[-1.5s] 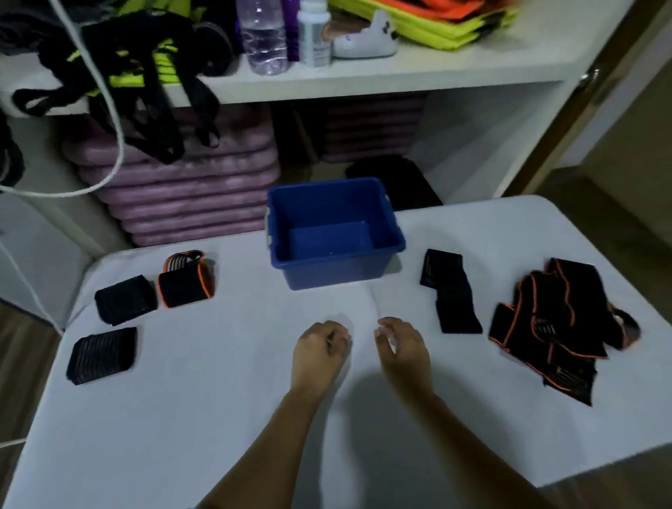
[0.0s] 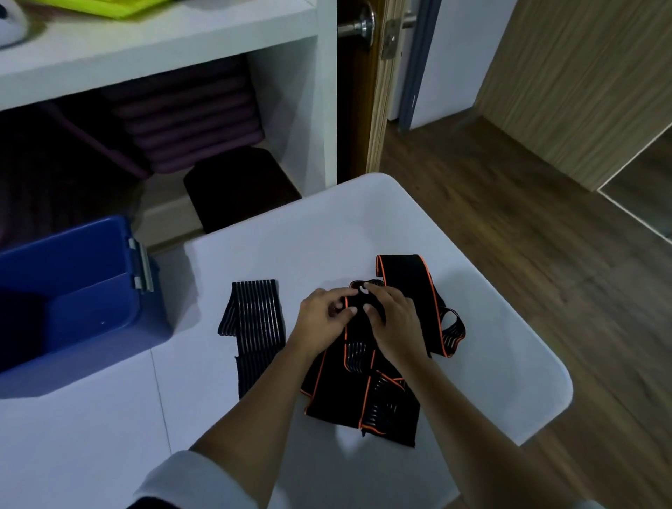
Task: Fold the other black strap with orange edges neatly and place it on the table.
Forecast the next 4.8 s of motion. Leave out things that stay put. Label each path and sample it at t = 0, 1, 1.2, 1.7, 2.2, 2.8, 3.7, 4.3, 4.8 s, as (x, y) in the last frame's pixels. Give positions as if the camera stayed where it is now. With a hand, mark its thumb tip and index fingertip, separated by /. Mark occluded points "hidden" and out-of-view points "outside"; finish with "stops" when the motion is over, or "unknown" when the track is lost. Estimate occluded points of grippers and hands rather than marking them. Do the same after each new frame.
black strap with orange edges: (359, 325) (144, 375) (3, 457) outside outside outside outside outside outside
left hand: (354, 308)/(359, 289) (127, 376)/(132, 315) outside outside outside outside unknown
right hand: (368, 303)/(368, 282) (214, 338)/(171, 309) (121, 372)/(29, 365) outside outside outside unknown

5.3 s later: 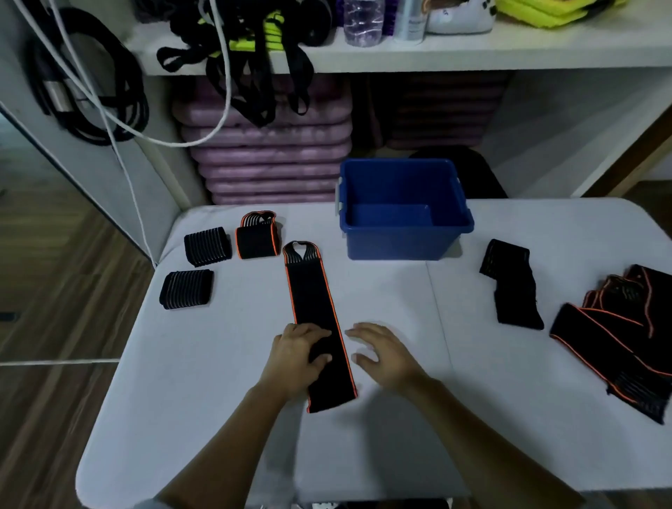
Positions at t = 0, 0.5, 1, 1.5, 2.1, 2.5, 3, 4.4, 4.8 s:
black strap with orange edges: (598, 346) (598, 346) (584, 348) (571, 348) (560, 300) (496, 292) (407, 285) (317, 289) (305, 289)
left hand: (330, 353)/(329, 326) (513, 314)/(528, 310) (612, 353)/(619, 328) (585, 334)/(579, 315) (632, 285)/(606, 254) (471, 288)/(487, 254) (366, 301)/(397, 249) (240, 131)/(260, 171) (273, 209)/(279, 230)
right hand: (353, 352)/(346, 329) (571, 326)/(561, 316) (620, 353)/(624, 333) (610, 342)/(603, 313) (576, 266)/(568, 250) (507, 249)/(499, 230) (431, 262)/(419, 238) (323, 137)/(314, 166) (301, 207)/(301, 216)

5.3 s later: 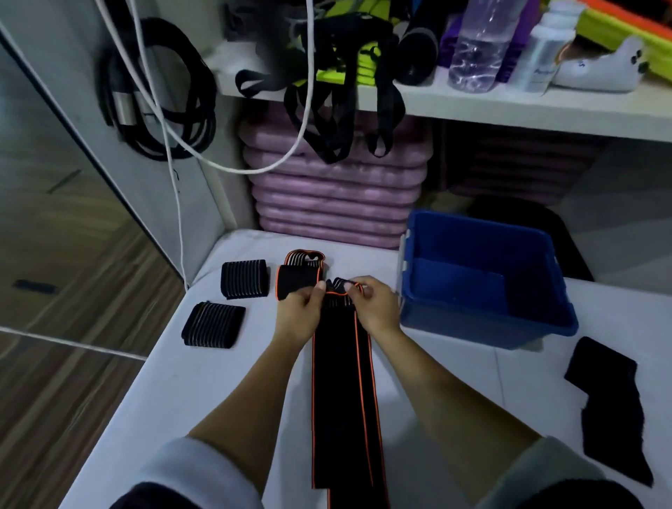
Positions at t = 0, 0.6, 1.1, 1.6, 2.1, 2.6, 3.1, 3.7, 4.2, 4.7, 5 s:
black strap with orange edges: (369, 404) (369, 404) (369, 404) (369, 404) (369, 404) (369, 404) (354, 407) (361, 428) (365, 446) (360, 449) (354, 434)
black strap with orange edges: (339, 383) (339, 380) (338, 380) (348, 403) (347, 403) (347, 407) (350, 405) (353, 406) (353, 415) (352, 413) (349, 404)
left hand: (320, 282)/(319, 310) (309, 346)/(306, 333) (318, 458)/(313, 425) outside/(328, 460) (310, 418)/(307, 401) (319, 299)/(315, 297) (327, 319)/(319, 307) (345, 485)/(353, 458) outside/(349, 508) (348, 508)/(344, 472) (341, 478)/(333, 457)
right hand: (345, 283)/(345, 283) (357, 355)/(365, 336) (356, 449)/(372, 419) (365, 467)/(378, 429) (367, 414)/(380, 388) (350, 306)/(360, 298) (360, 312)/(376, 298) outside/(361, 477) outside (366, 508)/(364, 495) (363, 478)/(360, 469)

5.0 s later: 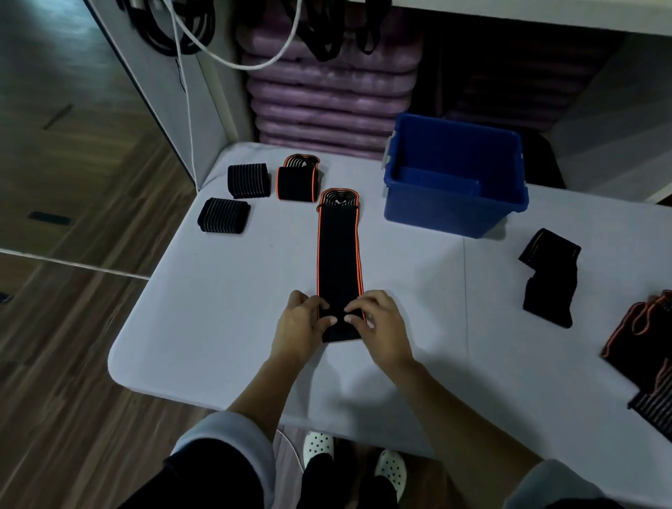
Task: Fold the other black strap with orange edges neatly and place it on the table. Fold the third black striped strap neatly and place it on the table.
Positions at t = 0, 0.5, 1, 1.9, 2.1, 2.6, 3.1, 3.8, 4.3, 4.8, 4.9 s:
black strap with orange edges: (339, 268) (340, 261) (339, 257) (337, 249) (336, 250) (336, 257) (336, 254) (287, 218) stops
black strap with orange edges: (338, 268) (339, 262) (339, 259) (335, 252) (335, 252) (336, 260) (336, 257) (288, 220) stops
left hand: (331, 315)/(325, 304) (333, 329)/(331, 303) (329, 296)/(329, 286) (331, 269)/(330, 259) (332, 296)/(331, 260) (323, 255)/(310, 254) (332, 266)/(318, 237) (275, 223)/(268, 193) (273, 217)/(266, 206) (270, 216)/(265, 202) (272, 213)/(269, 198)
right hand: (348, 316)/(345, 310) (354, 328)/(353, 301) (350, 297)/(353, 291) (350, 265)/(349, 261) (346, 290)/(348, 261) (349, 253)/(362, 253) (345, 263)/(352, 233) (286, 221)/(301, 198) (291, 219)/(300, 215) (292, 221)/(304, 212) (299, 219)/(313, 213)

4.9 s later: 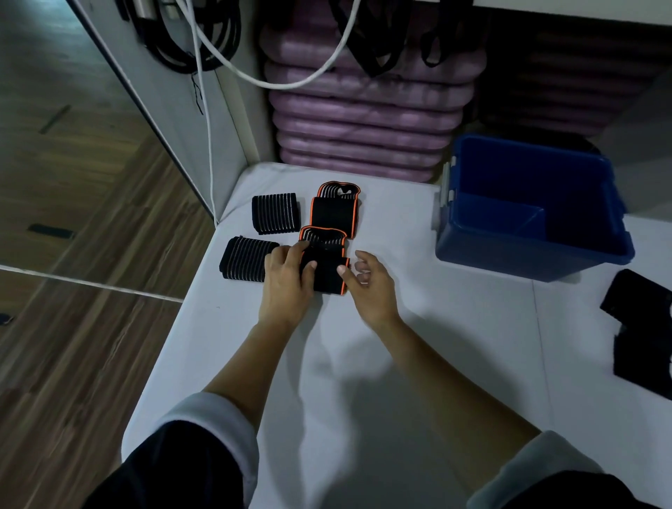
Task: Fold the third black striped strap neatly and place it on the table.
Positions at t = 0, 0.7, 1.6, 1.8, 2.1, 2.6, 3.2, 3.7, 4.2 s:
black striped strap: (640, 331) (640, 331) (617, 329) (611, 332) (630, 334) (658, 336) (649, 366) (562, 357) (437, 243)
left hand: (310, 262)/(304, 243) (546, 353)/(557, 347) (638, 305)/(614, 279) (638, 302)/(616, 281) (654, 274)/(634, 282) outside outside (563, 310)/(578, 266) (451, 99)/(495, 5)
right hand: (340, 266)/(354, 255) (640, 378)/(628, 373) (660, 301)/outside (658, 290)/(659, 280) outside outside outside (611, 283)/(618, 240) (512, 104)/(521, 31)

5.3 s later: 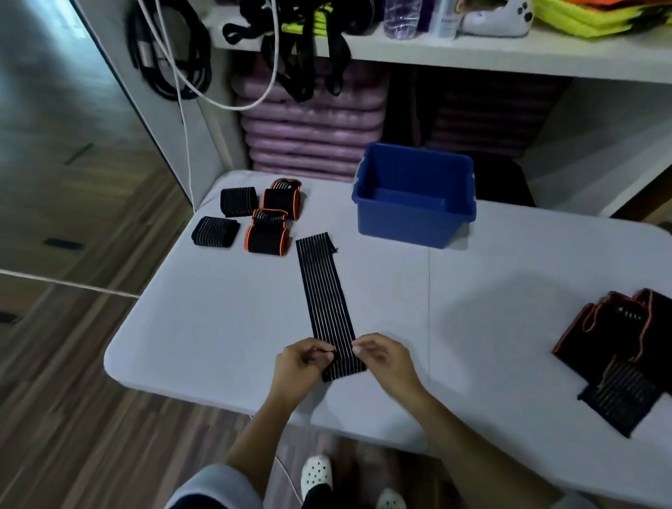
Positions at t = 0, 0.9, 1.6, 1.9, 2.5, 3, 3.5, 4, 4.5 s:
black striped strap: (328, 306) (331, 324) (331, 293) (332, 301) (331, 308) (329, 287) stops
black striped strap: (622, 397) (622, 397) (622, 397) (622, 397) (622, 397) (622, 397) (593, 396) (582, 393) (598, 393)
black strap with orange edges: (598, 338) (598, 338) (598, 338) (598, 338) (598, 338) (598, 338) (595, 332) (590, 322) (610, 324)
left hand: (327, 358)/(334, 353) (309, 254)/(298, 236) (316, 231)/(310, 212) (311, 249)/(316, 235) (322, 293)/(320, 263) (445, 303)/(455, 298) (600, 374)/(612, 361) (591, 357)/(591, 341) (612, 406)/(606, 370)
right hand: (352, 349)/(351, 347) (323, 244)/(332, 228) (327, 233)/(330, 199) (328, 252)/(330, 228) (334, 288)/(340, 266) (490, 301)/(485, 292) (635, 391)/(641, 380) (617, 387)/(630, 372) (627, 404)/(631, 382)

